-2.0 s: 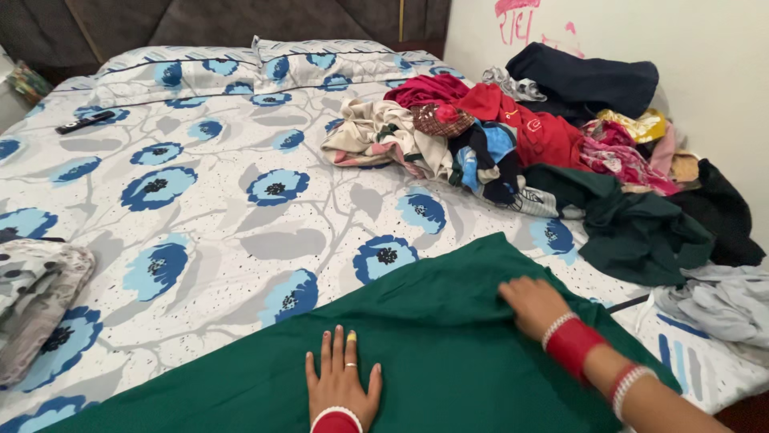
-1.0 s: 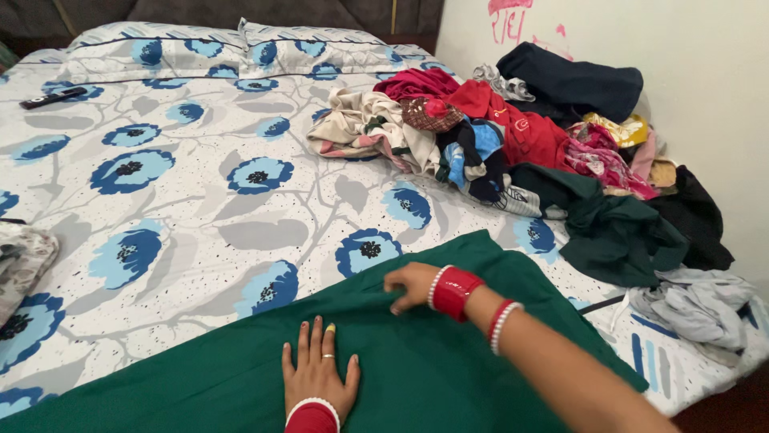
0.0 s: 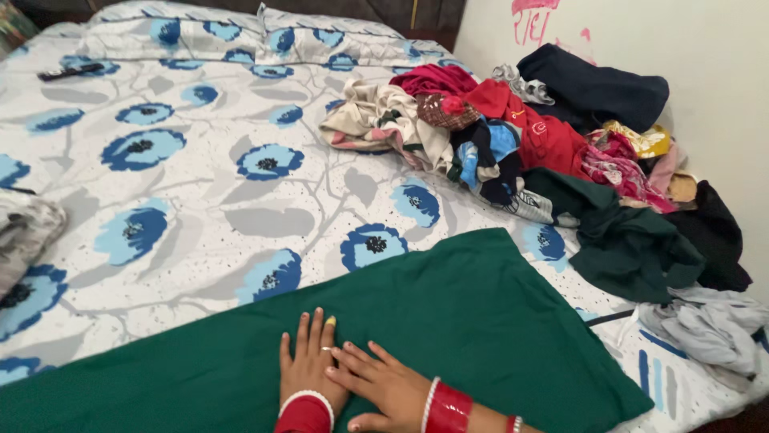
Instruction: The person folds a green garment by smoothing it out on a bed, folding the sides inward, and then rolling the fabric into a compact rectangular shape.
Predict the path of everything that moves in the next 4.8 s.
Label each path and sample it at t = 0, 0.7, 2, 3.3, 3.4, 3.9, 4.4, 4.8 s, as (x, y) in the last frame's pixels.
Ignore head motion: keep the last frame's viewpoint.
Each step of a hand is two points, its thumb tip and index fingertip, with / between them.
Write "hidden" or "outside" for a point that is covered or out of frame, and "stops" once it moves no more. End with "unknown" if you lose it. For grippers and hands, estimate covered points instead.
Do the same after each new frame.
green drawstring garment: (379, 325) (259, 401) outside (244, 425) (229, 427) (287, 406) (280, 400) (301, 412)
left hand: (343, 357)/(328, 319) (342, 354)/(326, 319) outside outside outside outside (68, 418)/(8, 401) (286, 364)/(247, 327)
right hand: (352, 416)/(334, 365) (369, 348)/(376, 298) outside/(291, 392) (393, 374)/(425, 332) outside/(278, 379) outside/(86, 372) outside/(122, 396) (336, 342)/(339, 302)

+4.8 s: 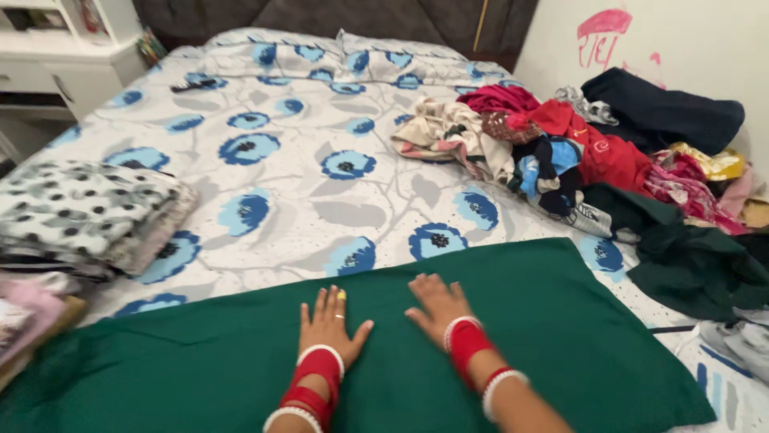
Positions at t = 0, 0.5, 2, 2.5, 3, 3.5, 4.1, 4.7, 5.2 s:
green drawstring garment: (379, 367) (392, 370) (352, 386) (347, 370) (367, 390) (366, 378) (373, 359) (371, 351) (372, 350)
left hand: (371, 323)/(341, 290) (369, 308)/(342, 277) outside outside/(116, 397) outside/(67, 426) outside/(46, 408) (88, 362)/(74, 364) (91, 378)/(68, 386) (97, 371)/(76, 370)
right hand: (410, 314)/(414, 282) (536, 254)/(555, 238) outside/(492, 399) (674, 418)/(632, 373) outside/(718, 406) (726, 325)/(712, 320) (616, 268)/(621, 263) (578, 272)/(603, 241) (211, 413)/(197, 379)

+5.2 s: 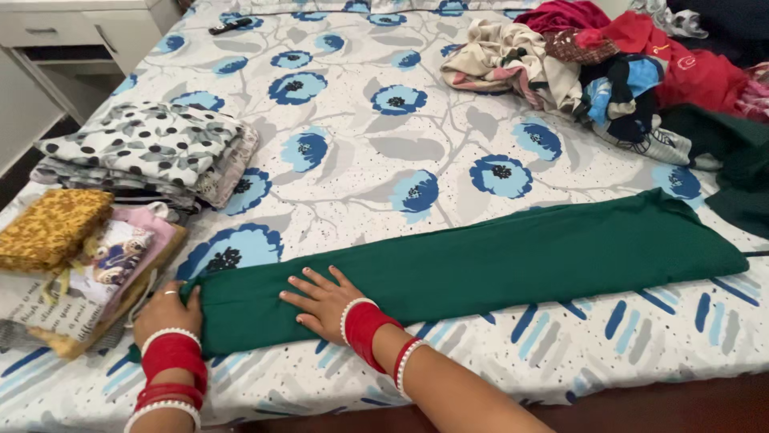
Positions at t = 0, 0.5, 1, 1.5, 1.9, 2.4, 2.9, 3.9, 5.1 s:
green drawstring garment: (433, 274) (430, 282) (408, 280) (376, 289) (386, 289) (379, 299) (382, 292) (378, 292) (444, 277)
left hand: (197, 287)/(178, 286) (288, 304)/(275, 277) (266, 289)/(230, 266) (465, 271)/(432, 239) (468, 258)/(430, 227) (466, 251)/(431, 224) (465, 250)/(431, 223) (463, 247)/(429, 222) (245, 338)/(207, 311)
right hand: (301, 320)/(284, 293) (289, 316)/(287, 277) (460, 281)/(464, 247) (541, 285)/(536, 256) (537, 287)/(533, 251) (629, 223)/(643, 205) (719, 258)/(733, 279) (632, 228)/(639, 206) (365, 305)/(373, 268)

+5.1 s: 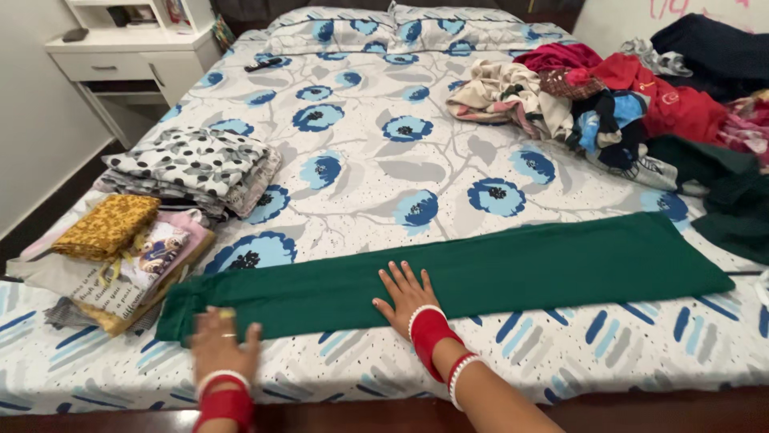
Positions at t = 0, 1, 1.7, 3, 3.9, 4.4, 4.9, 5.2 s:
green drawstring garment: (445, 279) (510, 274) (543, 268) (453, 285) (459, 276) (454, 284) (461, 286) (450, 289)
left hand: (269, 326)/(238, 302) (418, 322)/(413, 271) (428, 310)/(402, 270) (328, 331)/(337, 281) (374, 284)/(364, 259) (381, 276)/(354, 252) (371, 277)/(355, 253) (363, 279)/(351, 257)
right hand: (374, 300)/(382, 269) (484, 271)/(450, 265) (583, 274)/(571, 266) (569, 258)/(556, 261) (377, 284)/(378, 257) (517, 257)/(533, 236) (368, 281)/(373, 257) (460, 269)/(470, 245)

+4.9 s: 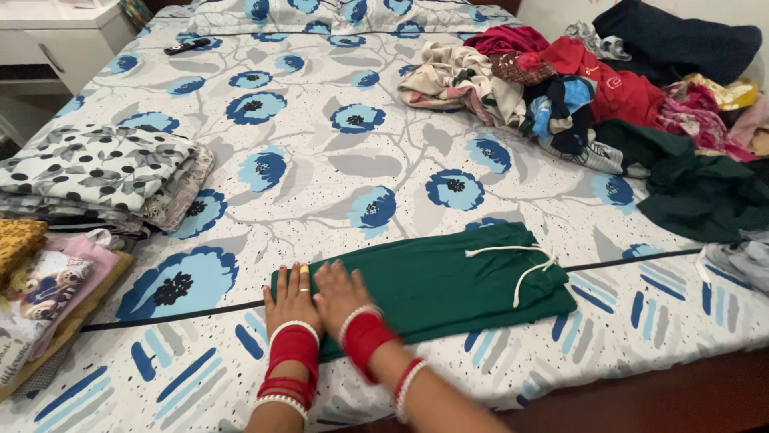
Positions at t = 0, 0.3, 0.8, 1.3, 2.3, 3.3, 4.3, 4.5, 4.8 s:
green drawstring garment: (421, 289) (409, 294) (416, 287) (424, 290) (419, 288) (425, 280) (421, 293) (415, 272) (405, 287)
left hand: (321, 290)/(300, 265) (313, 294)/(296, 270) (284, 307)/(261, 304) (367, 270)/(336, 237) (401, 311)/(372, 274) (425, 266)/(378, 226) (447, 304)/(420, 259) (447, 321)/(431, 270) (427, 302)/(412, 270)
right hand: (318, 295)/(322, 267) (418, 271)/(426, 243) (354, 304)/(365, 268) (334, 339)/(329, 305) (407, 333)/(402, 309) (379, 336)/(368, 298) (428, 369)/(426, 352) (402, 296)/(392, 278) (382, 257)/(380, 240)

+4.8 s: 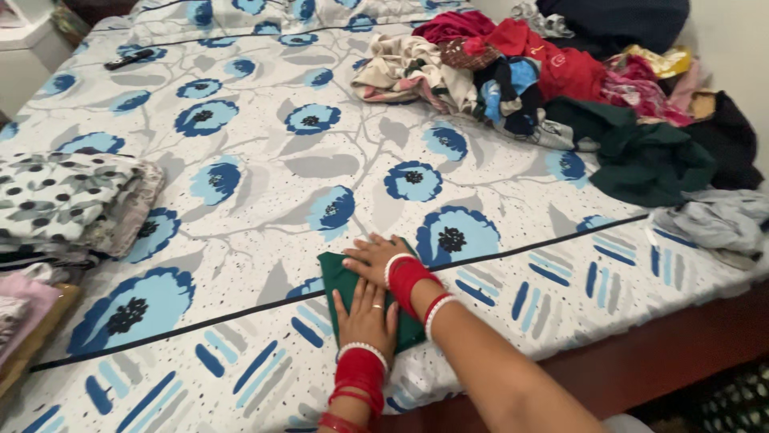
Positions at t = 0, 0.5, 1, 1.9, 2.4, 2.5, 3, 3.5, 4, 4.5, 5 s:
green drawstring garment: (375, 295) (375, 302) (355, 302) (352, 323) (355, 310) (356, 308) (296, 323) (78, 418) outside outside outside
left hand: (395, 307)/(378, 277) (347, 317)/(308, 307) (352, 274)/(336, 249) (324, 293)/(294, 285) (337, 324)/(302, 318) (340, 321)/(296, 317) (204, 347)/(263, 321) outside outside outside outside
right hand: (350, 268)/(349, 250) (378, 256)/(391, 253) (353, 276)/(356, 254) (344, 284)/(370, 257) (374, 294)/(396, 267) (380, 297)/(403, 269) (334, 317)/(325, 317) (207, 361)/(194, 359) (130, 427)/(148, 379) (137, 428)/(151, 379) (138, 419)/(151, 373)

